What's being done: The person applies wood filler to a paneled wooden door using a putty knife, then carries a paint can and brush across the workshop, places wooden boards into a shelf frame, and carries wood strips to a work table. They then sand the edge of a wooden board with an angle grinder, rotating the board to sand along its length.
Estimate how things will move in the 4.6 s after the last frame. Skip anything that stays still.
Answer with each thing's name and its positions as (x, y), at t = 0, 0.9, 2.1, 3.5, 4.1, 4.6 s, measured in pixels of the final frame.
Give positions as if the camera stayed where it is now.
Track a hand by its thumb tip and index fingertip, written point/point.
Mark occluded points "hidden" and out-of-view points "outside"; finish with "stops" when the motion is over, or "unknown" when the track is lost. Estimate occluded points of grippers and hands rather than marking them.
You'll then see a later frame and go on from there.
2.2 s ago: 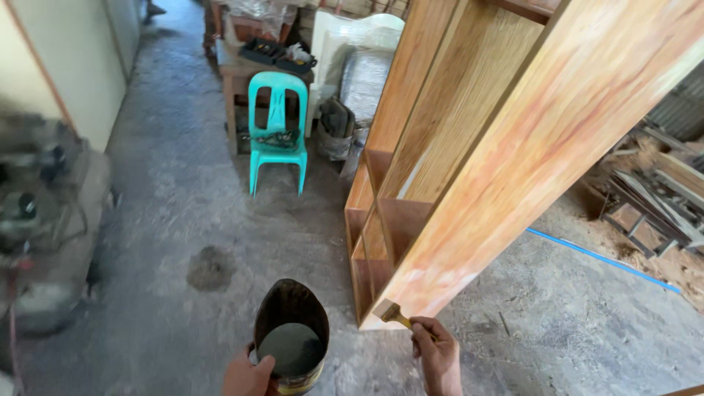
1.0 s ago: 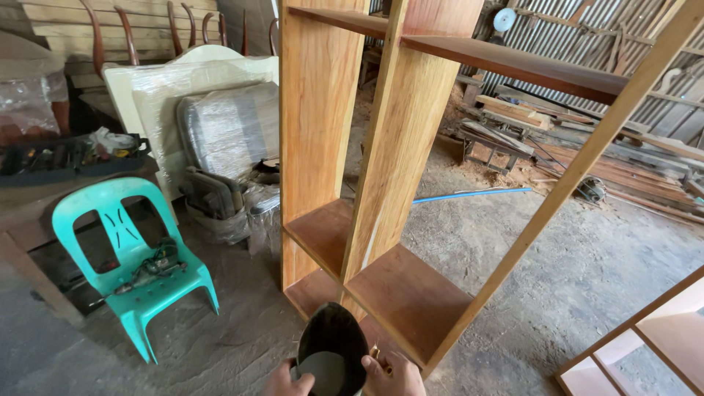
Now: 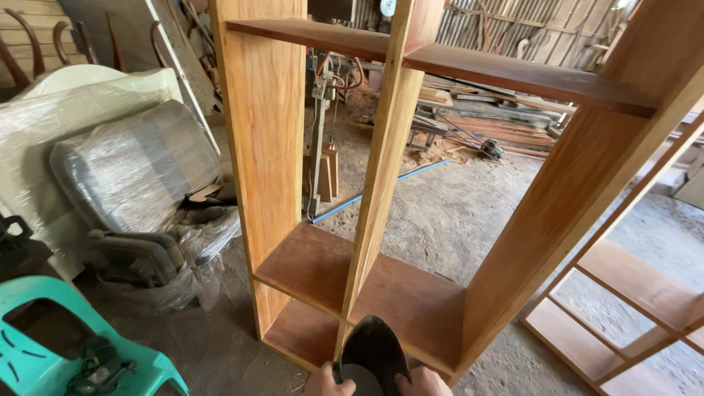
open green and yellow paint can: (372, 360) (369, 367) (360, 387) (395, 374) outside outside
left hand: (351, 377)/(339, 362) (353, 375)/(337, 350) outside/(331, 392) (368, 386)/(361, 363) outside/(389, 393) outside
right hand: (398, 377)/(406, 377) (396, 391)/outside (384, 393)/outside (417, 389)/outside outside outside

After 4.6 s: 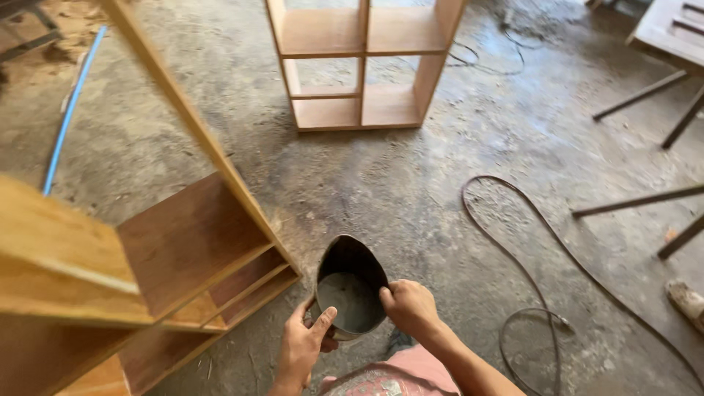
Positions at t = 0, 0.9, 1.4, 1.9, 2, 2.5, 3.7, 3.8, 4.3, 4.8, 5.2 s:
open green and yellow paint can: (350, 288) (523, 181) (567, 128) (616, 79) (635, 62) outside outside outside outside outside outside
left hand: (332, 307)/(321, 294) (433, 143)/(433, 144) outside outside outside outside outside outside outside outside outside
right hand: (383, 288)/(390, 297) (559, 190)/(558, 206) (603, 134)/(598, 150) (636, 89)/(627, 102) (647, 69)/(637, 82) outside unknown

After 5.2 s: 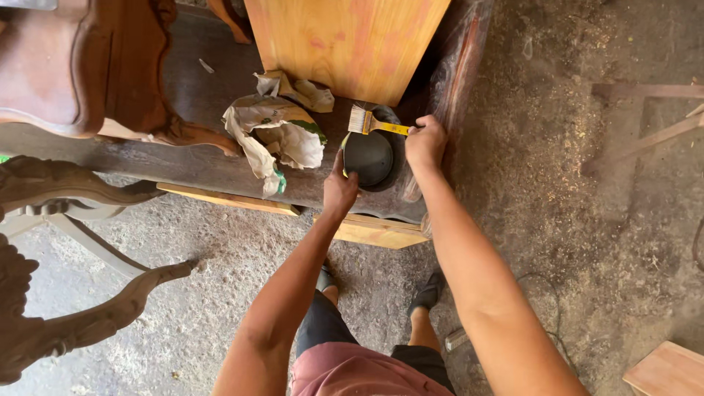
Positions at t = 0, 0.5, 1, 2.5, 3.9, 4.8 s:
open green and yellow paint can: (371, 152) (455, 173) hidden hidden hidden hidden
yellow-handled paintbrush: (381, 125) (457, 146) hidden hidden hidden hidden
left hand: (357, 167)/(340, 140) (489, 256)/(484, 254) outside outside outside outside
right hand: (407, 114)/(415, 107) (523, 289)/(525, 278) outside outside outside outside

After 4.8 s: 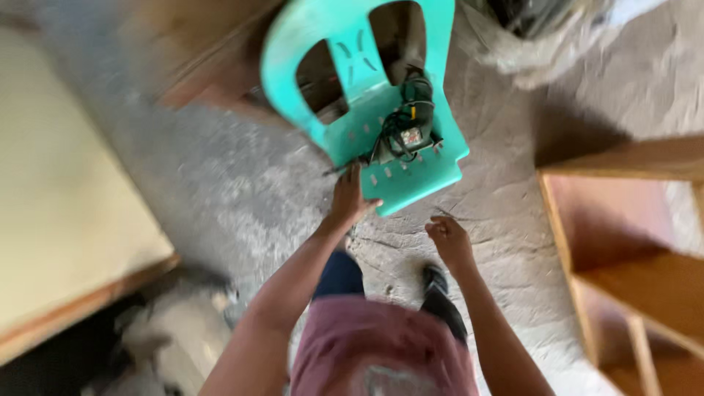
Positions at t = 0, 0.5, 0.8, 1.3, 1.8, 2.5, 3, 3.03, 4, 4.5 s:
teal plastic chair: (372, 101) (372, 101) (372, 101) (384, 109) (377, 104) (558, 357) outside outside hidden hidden
dark corded electric drill: (405, 126) (404, 153) (316, 96) outside hidden hidden hidden hidden hidden hidden
left hand: (384, 198)/(366, 159) (369, 195)/(365, 185) (284, 173)/(276, 149) outside (295, 79)/(278, 57) (504, 348)/(498, 331) (592, 395)/(591, 368) outside/(634, 381) unknown
right hand: (431, 228)/(434, 222) (434, 228)/(438, 223) (409, 211)/(415, 204) (412, 204)/(417, 203) (406, 203)/(412, 204) (506, 395)/outside outside outside unknown

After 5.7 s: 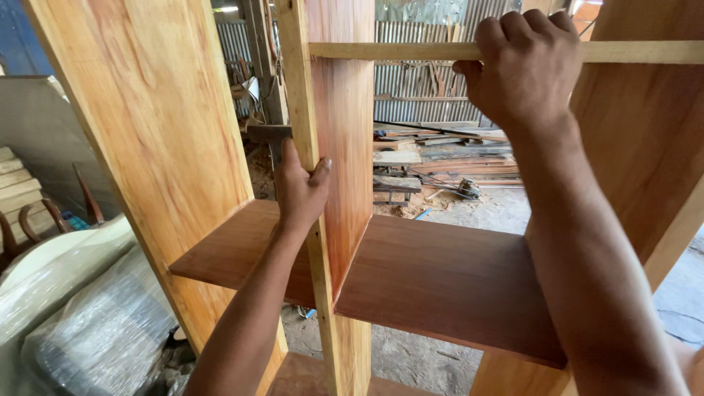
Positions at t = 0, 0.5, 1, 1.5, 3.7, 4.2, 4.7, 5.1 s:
light wooden shelf board: (506, 52) (461, 71) (462, 106) (463, 142) (452, 183) (453, 187) (446, 193) (462, 150)
left hand: (325, 156)/(310, 146) (326, 155)/(315, 144) (321, 166)/(292, 134) (329, 165)/(304, 158) (286, 172)/(291, 175) (315, 163)/(298, 165) (430, 158)/(404, 109) (432, 141)/(395, 121)
right hand: (472, 59)/(499, 59) (470, 43)/(507, 21) unknown

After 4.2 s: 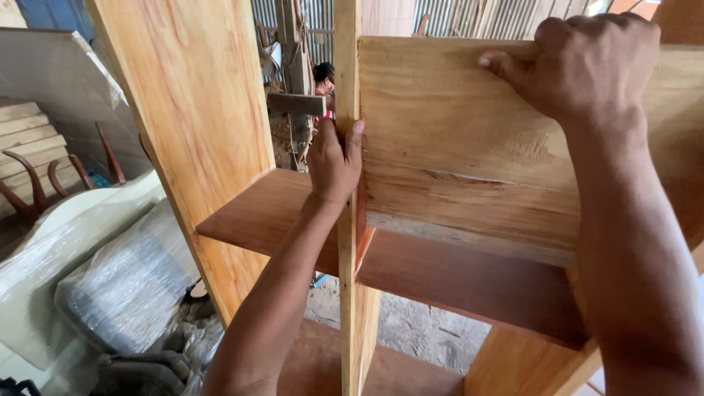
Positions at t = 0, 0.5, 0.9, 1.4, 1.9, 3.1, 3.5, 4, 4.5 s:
light wooden shelf board: (506, 154) (502, 159) (516, 117) (536, 102) (479, 103) (542, 222) (546, 251) (559, 271) (529, 275)
left hand: (359, 123)/(340, 124) (487, 121)/(462, 69) (488, 104)/(451, 81) (493, 91)/(471, 56) (460, 72)/(450, 56) (456, 361)/(438, 315) (464, 395)/(437, 327) outside/(439, 335) outside/(402, 322)
right hand: (494, 68)/(562, 68) (471, 130)/(513, 81) (408, 208)/(400, 183) (646, 111)/(649, 111) (614, 9)/outside (631, 189)/(654, 165) (641, 280)/(659, 254) (664, 321)/(683, 293) (619, 346)/(639, 317)

